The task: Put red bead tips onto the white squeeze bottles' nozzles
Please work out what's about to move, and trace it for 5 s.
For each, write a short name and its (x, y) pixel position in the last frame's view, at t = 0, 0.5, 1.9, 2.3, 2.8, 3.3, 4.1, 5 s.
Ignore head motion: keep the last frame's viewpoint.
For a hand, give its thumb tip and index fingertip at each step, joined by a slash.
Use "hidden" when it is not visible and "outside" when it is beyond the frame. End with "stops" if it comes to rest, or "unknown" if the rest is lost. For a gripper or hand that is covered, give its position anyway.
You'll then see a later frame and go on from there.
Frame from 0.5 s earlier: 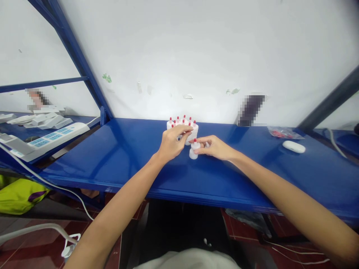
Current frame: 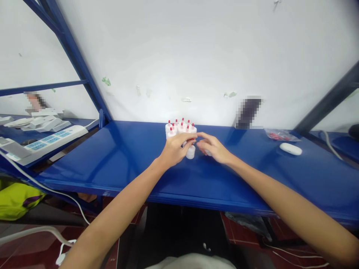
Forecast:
white nozzle cap: hidden hidden (198, 143) (191, 142) hidden hidden hidden hidden
left hand: (194, 141)/(198, 138) (201, 149)/(206, 146) (190, 133)/(186, 136) (188, 133)/(187, 132) (208, 152)/(206, 151) (208, 155)/(207, 155) (204, 150)/(207, 147) (192, 139)/(193, 138)
right hand: (197, 143)/(191, 137) (201, 149)/(192, 136) (202, 133)/(201, 144) (189, 140)/(193, 142) (203, 139)/(196, 142) (203, 147)/(195, 141) (204, 148)/(202, 133) (243, 122)/(251, 121)

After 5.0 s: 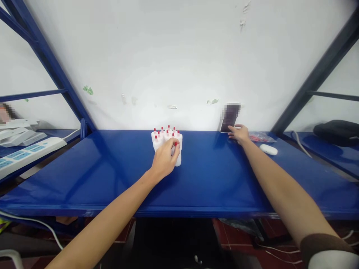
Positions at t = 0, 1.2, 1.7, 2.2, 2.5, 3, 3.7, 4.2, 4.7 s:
stack of white nozzle caps: (177, 156) (180, 142) (180, 142) (180, 142) (180, 142) (180, 142) (185, 148) (187, 150) (187, 155)
left hand: (179, 146)/(180, 146) (174, 143)/(172, 133) (141, 123)/(145, 126) (144, 127)/(139, 134) (145, 129)/(142, 137) (144, 127)/(149, 125) (149, 136)/(155, 136) (186, 170)/(196, 174) (181, 165)/(187, 168)
right hand: (228, 127)/(235, 126) (227, 126)/(234, 126) (218, 127)/(220, 126) (175, 163)/(168, 160) (177, 162)/(167, 159) (182, 141)/(183, 133) (184, 142)/(183, 141) (187, 145)/(186, 143) (186, 147)/(187, 146)

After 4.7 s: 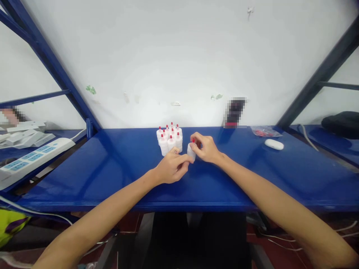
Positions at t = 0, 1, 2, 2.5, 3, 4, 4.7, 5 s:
stack of white nozzle caps: (191, 152) (187, 156) (180, 154) (180, 159) (179, 161) (184, 162) stops
white nozzle cap: hidden hidden (182, 152) (185, 153) (186, 156) (202, 144) stops
red bead tip: hidden hidden hidden (191, 156) (188, 168) stops
left hand: (187, 162)/(192, 165) (192, 158)/(192, 141) (189, 155)/(189, 156) (188, 152)/(190, 158) (188, 149)/(188, 157) (191, 164)/(188, 161) (189, 164)/(189, 164) (190, 161)/(188, 163)
right hand: (190, 145)/(192, 144) (187, 146)/(189, 150) (185, 144)/(191, 153) (191, 162)/(194, 161) (187, 147)/(190, 154) (198, 134)/(202, 135) (201, 137)/(200, 137) (196, 136)/(199, 136)

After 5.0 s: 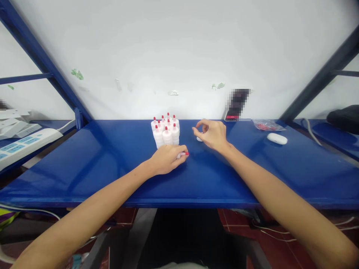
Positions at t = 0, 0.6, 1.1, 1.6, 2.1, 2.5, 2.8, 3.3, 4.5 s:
stack of white nozzle caps: (181, 155) (169, 150) (154, 139) (163, 143) (173, 152) (177, 152) (174, 150) (175, 153) (177, 153)
red bead tip: (187, 153) (171, 136) (151, 127) (166, 138) (180, 150) (182, 149) hidden hidden (187, 162)
left hand: (187, 155)/(185, 157) (178, 139)/(176, 146) (160, 128)/(160, 137) (172, 139)/(170, 147) (179, 153)/(180, 155) (181, 152)/(180, 154) (180, 150)/(179, 152) (180, 154)/(183, 150) (185, 156)/(186, 153)
right hand: (194, 128)/(197, 129) (168, 170)/(171, 168) (168, 161)/(167, 156) (176, 157)/(172, 156) (186, 168)/(185, 165) (182, 148)/(188, 152) (178, 148)/(185, 150) (183, 142)/(190, 149) (183, 147)/(184, 150)

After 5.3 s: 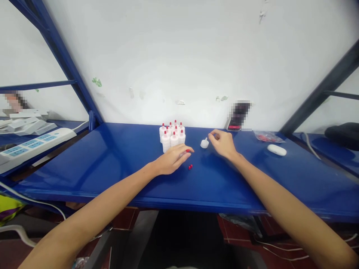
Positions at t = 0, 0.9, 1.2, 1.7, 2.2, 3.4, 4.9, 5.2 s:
white nozzle cap: hidden hidden hidden hidden hidden (182, 154) (203, 140) (203, 140)
red bead tip: (188, 151) hidden hidden (190, 162) (190, 164) stops
left hand: (189, 154)/(193, 154) (185, 155)/(181, 162) (186, 152)/(183, 163) (186, 154)/(183, 165) (188, 153)/(183, 164) (187, 157)/(186, 147) (188, 153)/(191, 150) (189, 156)/(190, 158)
right hand: (209, 135)/(209, 139) (188, 155)/(197, 162) (198, 152)/(203, 157) (196, 164)/(191, 165) (194, 163)/(191, 167) (185, 153)/(191, 162) (189, 153)/(191, 152) (189, 152)/(194, 156)

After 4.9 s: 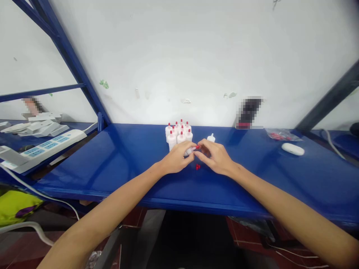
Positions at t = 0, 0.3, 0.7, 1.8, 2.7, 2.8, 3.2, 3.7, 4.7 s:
white nozzle cap: (190, 151) (191, 153) (191, 151) (212, 132) (212, 136) stops
red bead tip: (197, 147) (198, 151) (198, 155) (200, 164) stops
red bead tip: hidden hidden hidden hidden (197, 154) (197, 154) (199, 157) (201, 160) (199, 161)
left hand: (195, 153)/(199, 149) (197, 155)/(197, 157) (192, 154)/(199, 152) (193, 153)/(196, 153) (196, 160)/(194, 157) (197, 158)/(194, 158) (195, 153)/(194, 155) (195, 154)/(192, 157) (195, 159)/(191, 158)
right hand: (197, 152)/(199, 151) (197, 152)/(202, 156) (201, 153)/(209, 158) (217, 131)/(217, 137) (194, 156)/(199, 160) (196, 153)/(202, 160) (203, 152)/(208, 156) (205, 162)/(203, 162) (202, 163)/(199, 164)

